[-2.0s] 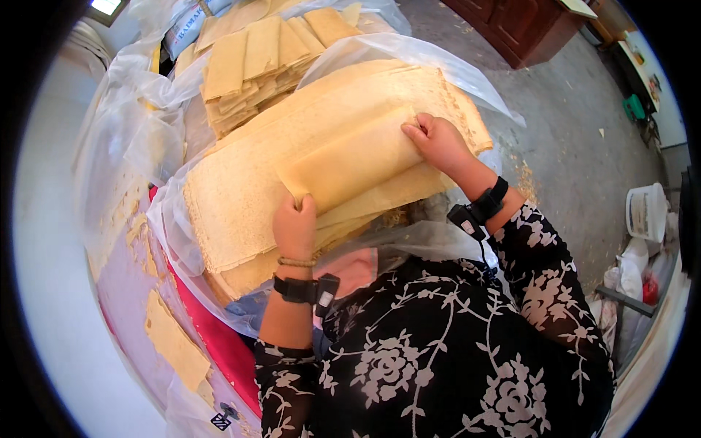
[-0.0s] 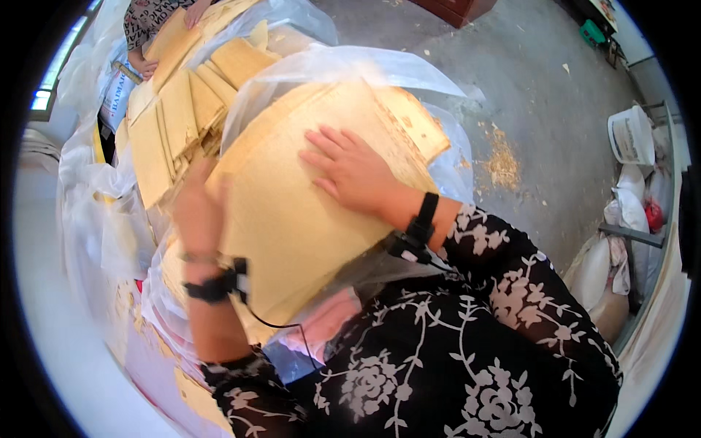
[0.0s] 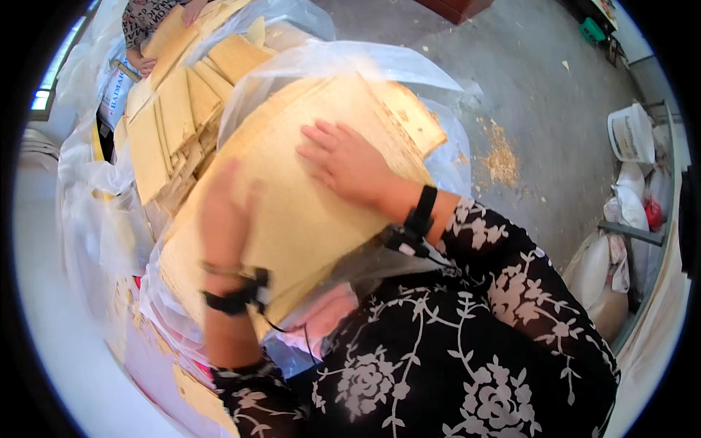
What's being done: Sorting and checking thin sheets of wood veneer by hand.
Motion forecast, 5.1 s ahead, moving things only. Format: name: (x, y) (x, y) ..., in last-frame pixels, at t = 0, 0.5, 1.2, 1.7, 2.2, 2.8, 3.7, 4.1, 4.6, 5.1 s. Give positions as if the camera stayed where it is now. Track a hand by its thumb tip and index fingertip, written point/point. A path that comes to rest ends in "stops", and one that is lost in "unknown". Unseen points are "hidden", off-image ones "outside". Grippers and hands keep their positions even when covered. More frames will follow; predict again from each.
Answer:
thin pale yellow sheet: (290, 192) (301, 196) (255, 206) (233, 253) (230, 264) (233, 265) (216, 272) (160, 317) (117, 381) (217, 303)
left hand: (286, 195)/(266, 167) (350, 222)/(342, 191) (288, 207)/(298, 211) (254, 279)/(267, 268) (274, 284)/(260, 282) (312, 246)/(276, 234) (214, 288)/(218, 271) (166, 377)/(160, 355) outside (292, 286)/(277, 265)
right hand: (315, 163)/(303, 143) (425, 153)/(397, 151) (374, 155)/(369, 157) (360, 207)/(375, 225) (288, 231)/(314, 219) (288, 218)/(298, 227) (254, 247)/(234, 219) (264, 247)/(242, 216) (272, 237)/(250, 208) (289, 164)/(284, 195)

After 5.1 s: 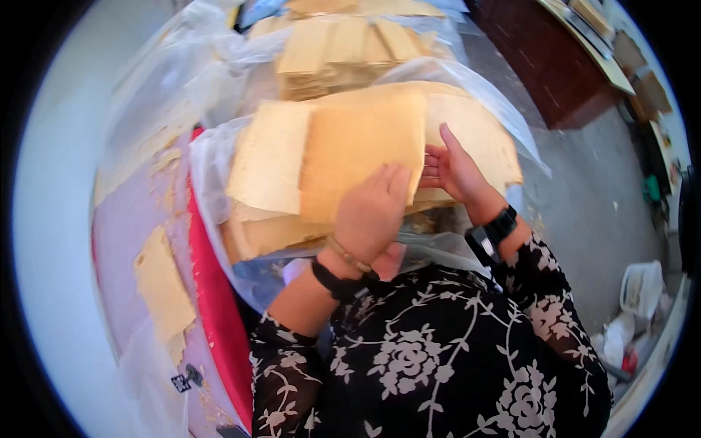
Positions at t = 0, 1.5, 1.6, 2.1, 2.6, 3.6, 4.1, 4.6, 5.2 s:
thin pale yellow sheet: (340, 153) (363, 156) (359, 157) (357, 170) (395, 174) (395, 144) (400, 145) (397, 170) (393, 174)
left hand: (398, 194)/(403, 169) (263, 179)/(257, 184) (266, 179)/(268, 187) (316, 254)/(323, 255) (364, 301)/(382, 279) (360, 172)/(342, 163) (376, 186)/(388, 157) (342, 179)/(340, 179) (415, 197)/(402, 157)
right hand: (440, 127)/(411, 148) (397, 180)/(401, 149) (391, 189)/(393, 159) (379, 227)/(363, 199) (433, 209)/(422, 198) (430, 173)/(437, 142) (437, 179)/(426, 156) (443, 154)/(444, 155) (421, 160)/(423, 132)

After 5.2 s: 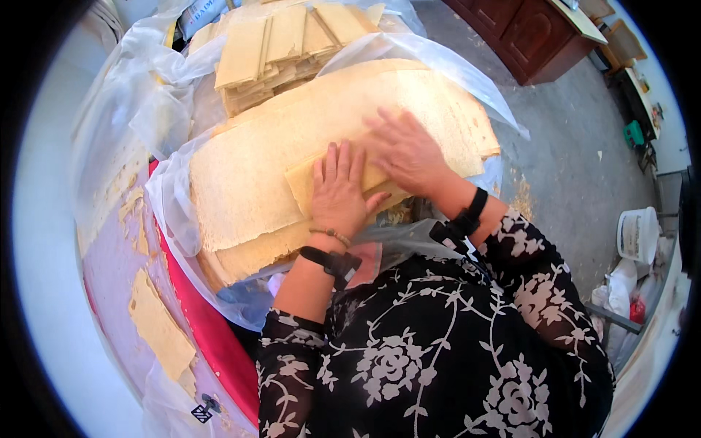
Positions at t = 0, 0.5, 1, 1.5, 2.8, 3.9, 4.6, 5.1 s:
thin pale yellow sheet: (350, 173) (345, 124) (241, 52) stops
thin yellow sheet with rough edge: (279, 170) (279, 170) (279, 170) (279, 170) (297, 153) (289, 157) (367, 188) (362, 164)
left hand: (382, 189)/(360, 148) (292, 173)/(299, 146) (258, 76)/(242, 74) (418, 198)/(416, 167) (237, 239)/(242, 241) (261, 223)/(274, 207) (283, 240)/(286, 207) (312, 219)/(328, 197)
right hand: (380, 148)/(378, 118) (410, 101)/(404, 81) (379, 143)/(375, 116) (440, 154)/(431, 164) (329, 195)/(303, 171) (318, 218)/(306, 194) (421, 177)/(412, 166) (422, 177)/(413, 166)

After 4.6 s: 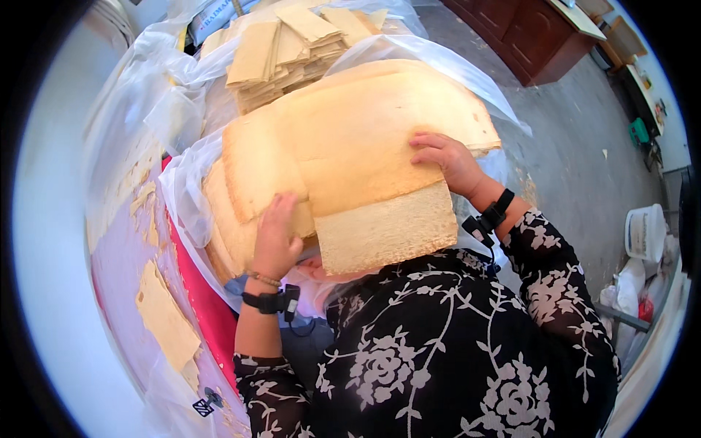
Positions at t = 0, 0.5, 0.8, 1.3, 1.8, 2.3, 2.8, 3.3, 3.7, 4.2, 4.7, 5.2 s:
thin yellow sheet with rough edge: (372, 181) (366, 158) (358, 138) (354, 135) (373, 159) (368, 142) (362, 143) (361, 146) (261, 43) (251, 51) stops
left hand: (290, 230)/(294, 198) (319, 209)/(334, 188) (320, 167)/(315, 167) (322, 159)/(293, 144) (322, 190)/(324, 176) (317, 138)/(303, 151) (389, 162)/(375, 122) (353, 173)/(350, 140) (244, 84)/(247, 67) (282, 79)/(265, 69) (324, 231)/(313, 211) (282, 218)/(271, 199)
right hand: (424, 169)/(415, 158) (425, 169)/(416, 158) (414, 152)/(421, 140) (391, 173)/(380, 143) (428, 159)/(424, 153) (417, 122)/(425, 130) (410, 117)/(422, 102) (390, 138)/(387, 112) (396, 137)/(395, 109) (385, 131)/(385, 106) (398, 120)/(394, 100) (398, 114)/(394, 99)

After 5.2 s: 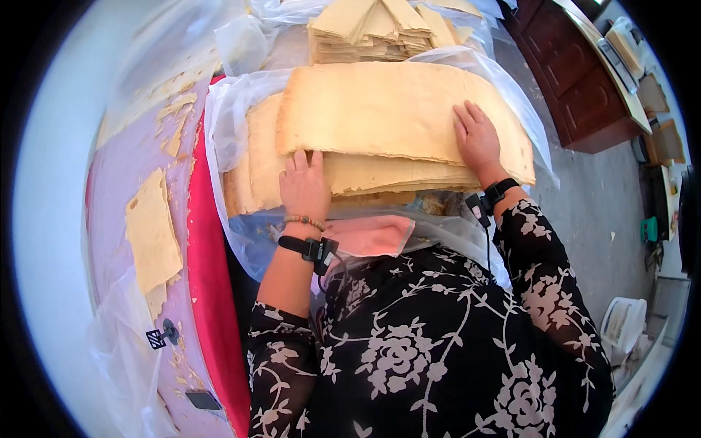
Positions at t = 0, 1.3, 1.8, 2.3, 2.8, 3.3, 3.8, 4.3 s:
stack of large yellow sheets: (389, 120) (368, 171) (371, 136) (378, 146) stops
thin yellow sheet with browned patches: hidden hidden (378, 132) (378, 132) (395, 134) (385, 129) (381, 124) (347, 134)
left hand: (317, 172)/(314, 150) (201, 187)/(214, 171) (346, 137)/(333, 109) (378, 181)/(375, 133) (376, 165)/(381, 131) (461, 163)/(461, 143) (435, 128)/(431, 140) (343, 170)/(352, 176)
right hand: (458, 121)/(458, 107) (562, 151)/(557, 131) (478, 110)/(482, 90) (514, 156)/(505, 156) (514, 166)/(510, 157) (501, 152)/(497, 148) (501, 153)/(504, 152) (426, 146)/(428, 114)

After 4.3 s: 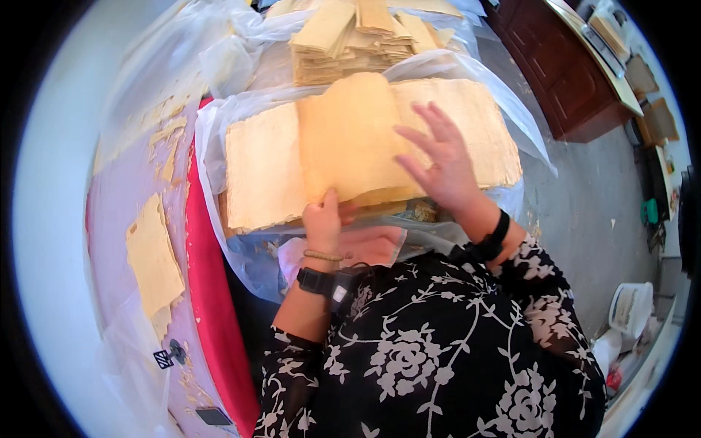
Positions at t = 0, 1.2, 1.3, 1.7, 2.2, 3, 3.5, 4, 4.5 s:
thin yellow sheet with browned patches: (334, 148) (358, 147) (358, 148) (372, 144) (358, 141) (377, 142) (373, 142) (366, 169) (374, 172)
left hand: (330, 188)/(340, 192) (329, 168)/(318, 151) (307, 167)/(292, 153) (254, 154)/(262, 145) (267, 152)/(266, 146) (386, 129)/(381, 97) (366, 131)/(354, 110) (385, 196)/(388, 199) (339, 182)/(340, 174)
right hand: (408, 157)/(406, 124) (396, 105)/(382, 107) (403, 102)/(387, 104) (442, 131)/(436, 132) (402, 156)/(403, 131) (425, 133)/(440, 108) (414, 157)/(410, 140) (430, 202)/(421, 183) (440, 168)/(433, 161)

